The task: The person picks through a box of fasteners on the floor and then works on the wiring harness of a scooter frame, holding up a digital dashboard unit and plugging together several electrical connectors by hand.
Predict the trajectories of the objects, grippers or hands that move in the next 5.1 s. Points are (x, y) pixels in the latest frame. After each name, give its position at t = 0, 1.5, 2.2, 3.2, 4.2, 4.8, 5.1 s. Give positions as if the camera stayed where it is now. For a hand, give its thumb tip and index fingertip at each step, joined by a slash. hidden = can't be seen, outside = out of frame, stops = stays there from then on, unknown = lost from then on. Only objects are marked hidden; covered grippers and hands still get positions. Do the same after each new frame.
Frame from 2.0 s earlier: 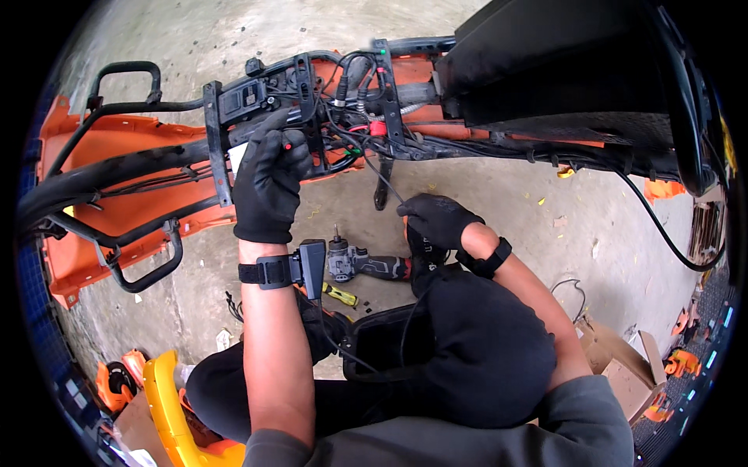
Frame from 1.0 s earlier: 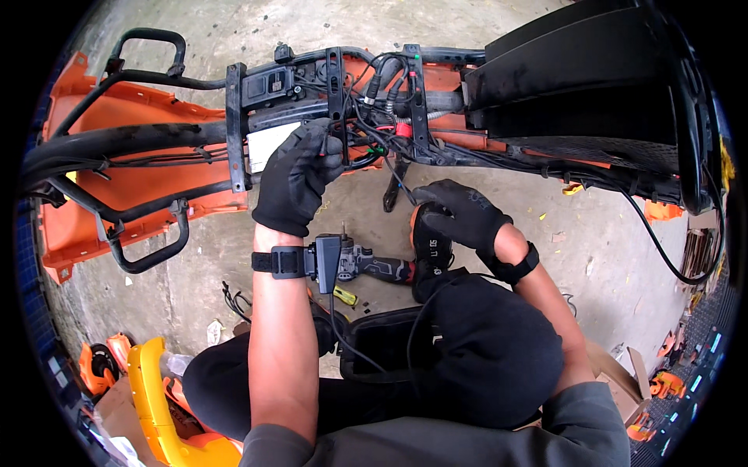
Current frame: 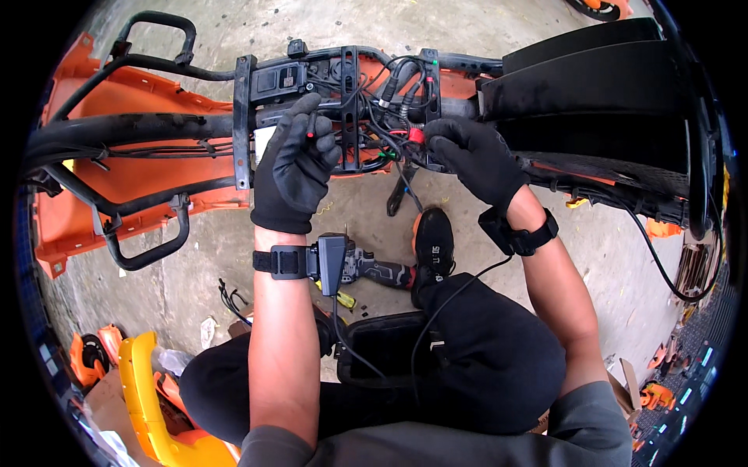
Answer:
black cable with small red plug: (311, 133) (332, 140) (337, 144) (286, 95) (283, 113) (288, 121) (290, 122)
black cable with larger red socket: (429, 82) (429, 82) (437, 89) (446, 89) (444, 93) (444, 94) (436, 100)
left hand: (298, 117)/(315, 96) (321, 126)/(338, 102) (321, 129)/(336, 118) (291, 105)/(296, 90) (290, 126)/(299, 113) (297, 128)/(304, 112) (297, 130)/(302, 113)
right hand: (437, 143)/(432, 137) (388, 136)/(386, 146) (426, 97)/(433, 98) (437, 99)/(430, 90) (442, 100)/(435, 90) (443, 102)/(435, 90) (437, 110)/(428, 96)

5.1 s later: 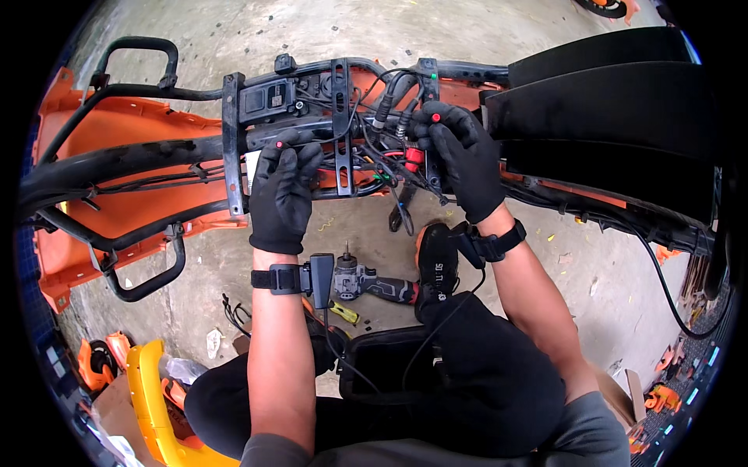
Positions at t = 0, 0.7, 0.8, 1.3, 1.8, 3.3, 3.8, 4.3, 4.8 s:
black cable with small red plug: (280, 145) (289, 122) (302, 85) (336, 65) (379, 105) (363, 164) (356, 152) (347, 138) (350, 140)
black cable with larger red socket: (436, 118) (435, 114) (437, 113) (448, 86) (422, 38) (368, 76) (378, 137) (369, 141) (365, 143)
left hand: (288, 153)/(294, 133) (294, 137)/(300, 117) (300, 105)/(310, 88) (321, 80)/(338, 73) (368, 114)/(377, 113) (353, 160)/(366, 147) (346, 158)/(365, 142) (332, 132)/(349, 127) (332, 135)/(349, 128)
right hand: (437, 127)/(428, 111) (433, 126)/(432, 107) (434, 125)/(434, 107) (439, 93)/(439, 85) (418, 50)/(417, 39) (375, 96)/(362, 85) (391, 149)/(374, 133) (383, 155)/(368, 132) (377, 157)/(364, 135)

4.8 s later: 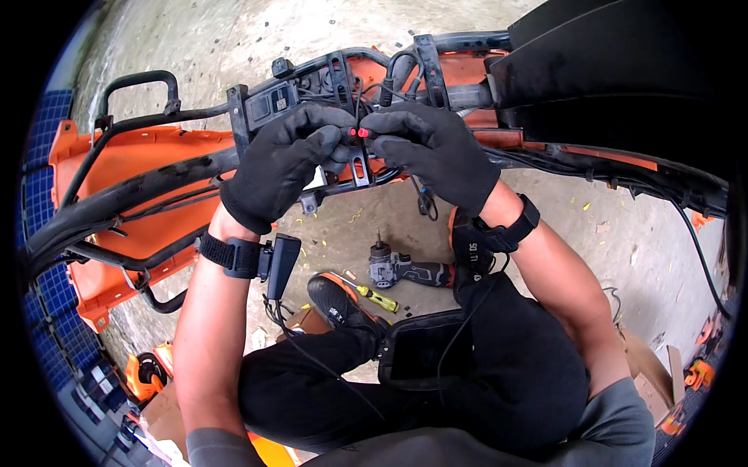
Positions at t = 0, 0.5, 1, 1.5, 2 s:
left hand: (332, 131)/(350, 121) (338, 132)/(352, 120) (340, 132)/(352, 119) (343, 131)/(351, 122) (347, 139)/(353, 134)

